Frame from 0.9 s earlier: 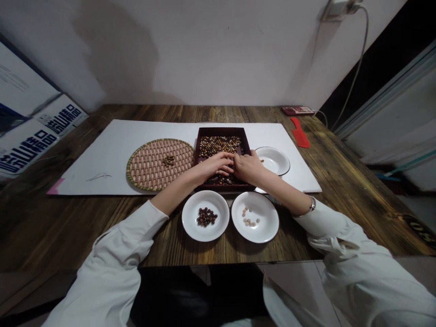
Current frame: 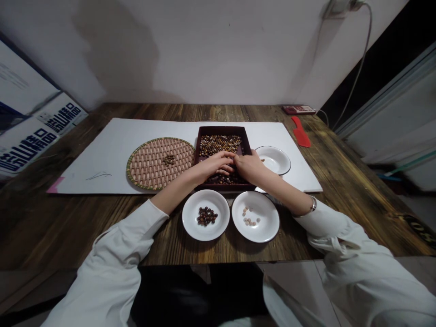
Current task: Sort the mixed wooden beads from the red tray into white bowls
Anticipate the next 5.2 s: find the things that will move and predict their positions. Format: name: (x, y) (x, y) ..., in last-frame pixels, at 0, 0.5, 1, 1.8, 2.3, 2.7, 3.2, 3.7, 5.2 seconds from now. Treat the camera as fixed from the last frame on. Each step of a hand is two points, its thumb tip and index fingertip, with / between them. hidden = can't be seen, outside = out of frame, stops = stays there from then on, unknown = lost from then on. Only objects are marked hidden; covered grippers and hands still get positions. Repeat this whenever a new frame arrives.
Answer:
left hand: (233, 161)/(236, 157) (227, 156)/(227, 150) (226, 154)/(234, 153) (224, 151)/(230, 147) (224, 154)/(233, 144) (222, 160)/(232, 143) (222, 156)/(230, 142) (218, 148)/(225, 140) (222, 147)/(223, 146)
right hand: (237, 164)/(236, 162) (239, 158)/(235, 155) (230, 159)/(227, 156) (236, 154)/(227, 144) (240, 156)/(233, 145) (239, 156)/(233, 147) (238, 156)/(234, 147) (238, 156)/(234, 146) (236, 159)/(234, 155)

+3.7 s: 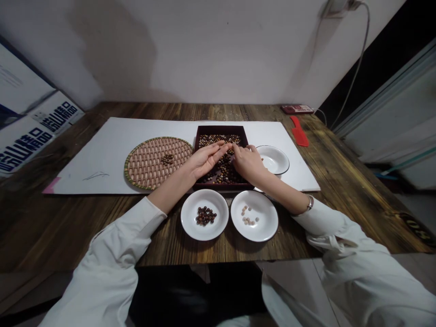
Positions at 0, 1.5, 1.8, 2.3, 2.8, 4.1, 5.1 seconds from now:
left hand: (217, 148)/(223, 139) (220, 147)/(222, 145) (214, 142)/(216, 144) (199, 138)/(202, 138) (202, 142)/(198, 139) (201, 144)/(196, 137) (201, 139)/(199, 131)
right hand: (236, 156)/(233, 146) (235, 159)/(233, 154) (235, 158)/(233, 154) (234, 159)/(233, 156) stops

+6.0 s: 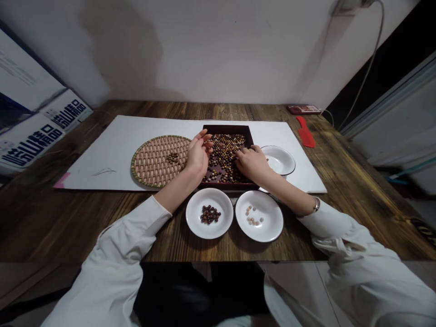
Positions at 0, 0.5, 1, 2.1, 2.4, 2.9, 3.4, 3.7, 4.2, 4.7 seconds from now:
left hand: (206, 139)/(206, 131) (199, 130)/(209, 131) (202, 132)/(210, 133) (215, 145)/(216, 141) (214, 143)/(215, 141) (224, 140)/(223, 143) (229, 146)/(229, 144) (230, 148)/(228, 143) (235, 149)/(234, 148) (240, 150)/(238, 152)
right hand: (238, 159)/(239, 158) (238, 159)/(238, 158) (238, 159)/(238, 158) (237, 160)/(238, 158) (237, 159)/(238, 157) (237, 159)/(237, 154) (228, 158)/(230, 145) (227, 161)/(226, 146) (229, 163)/(221, 149) (230, 165)/(220, 152)

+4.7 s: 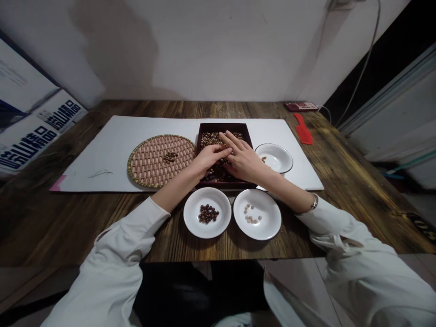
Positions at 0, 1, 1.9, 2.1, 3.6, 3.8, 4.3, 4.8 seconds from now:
left hand: (237, 148)/(235, 151) (227, 139)/(235, 136) (216, 135)/(227, 142) (218, 136)/(228, 143) (229, 142)/(234, 151) (229, 144)/(235, 152) (230, 145)/(235, 153) (231, 147)/(238, 156)
right hand: (228, 164)/(218, 151) (224, 164)/(215, 145) (232, 156)/(230, 137) (234, 155)/(233, 137) (242, 149)/(250, 136) (245, 151)/(255, 138) (249, 150)/(254, 142) (250, 152)/(260, 142)

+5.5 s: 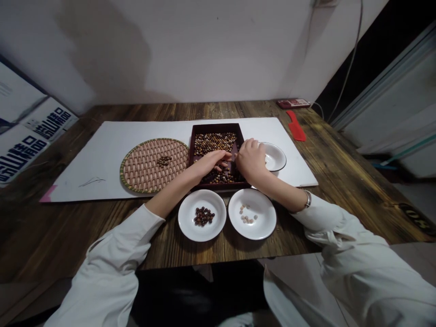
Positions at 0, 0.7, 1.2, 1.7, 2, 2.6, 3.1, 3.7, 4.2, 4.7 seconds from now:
left hand: (226, 152)/(233, 157) (225, 152)/(228, 158) (226, 154)/(226, 159) (228, 155)/(226, 158) (227, 155)/(226, 158) (227, 156)/(226, 159) (227, 156)/(226, 159) (227, 156)/(226, 158) (228, 154)/(227, 154) (223, 149)/(224, 148)
right hand: (240, 151)/(246, 143) (228, 161)/(227, 157) (227, 161)/(228, 158) (228, 159)/(227, 159) (228, 160)/(227, 158) (227, 162)/(224, 158) (231, 161)/(225, 160) (229, 161)/(223, 156) (229, 159)/(223, 155) (228, 157)/(219, 150)

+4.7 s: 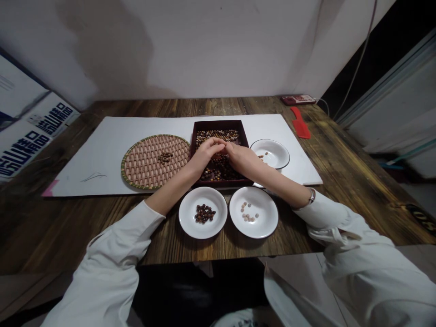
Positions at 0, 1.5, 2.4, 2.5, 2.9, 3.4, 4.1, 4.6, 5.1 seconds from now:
left hand: (224, 145)/(225, 145) (211, 142)/(214, 139) (208, 140)/(213, 137) (208, 141)/(212, 137) (208, 141)/(212, 136) (206, 141)/(209, 134) (208, 141)/(211, 135) (214, 148)/(218, 135) (210, 132)/(215, 137)
right hand: (230, 154)/(221, 147) (229, 154)/(213, 140) (227, 157)/(213, 145) (226, 158)/(213, 147) (227, 155)/(215, 140) (227, 156)/(218, 142) (226, 161)/(221, 154) (228, 159)/(220, 151) (227, 160)/(224, 161)

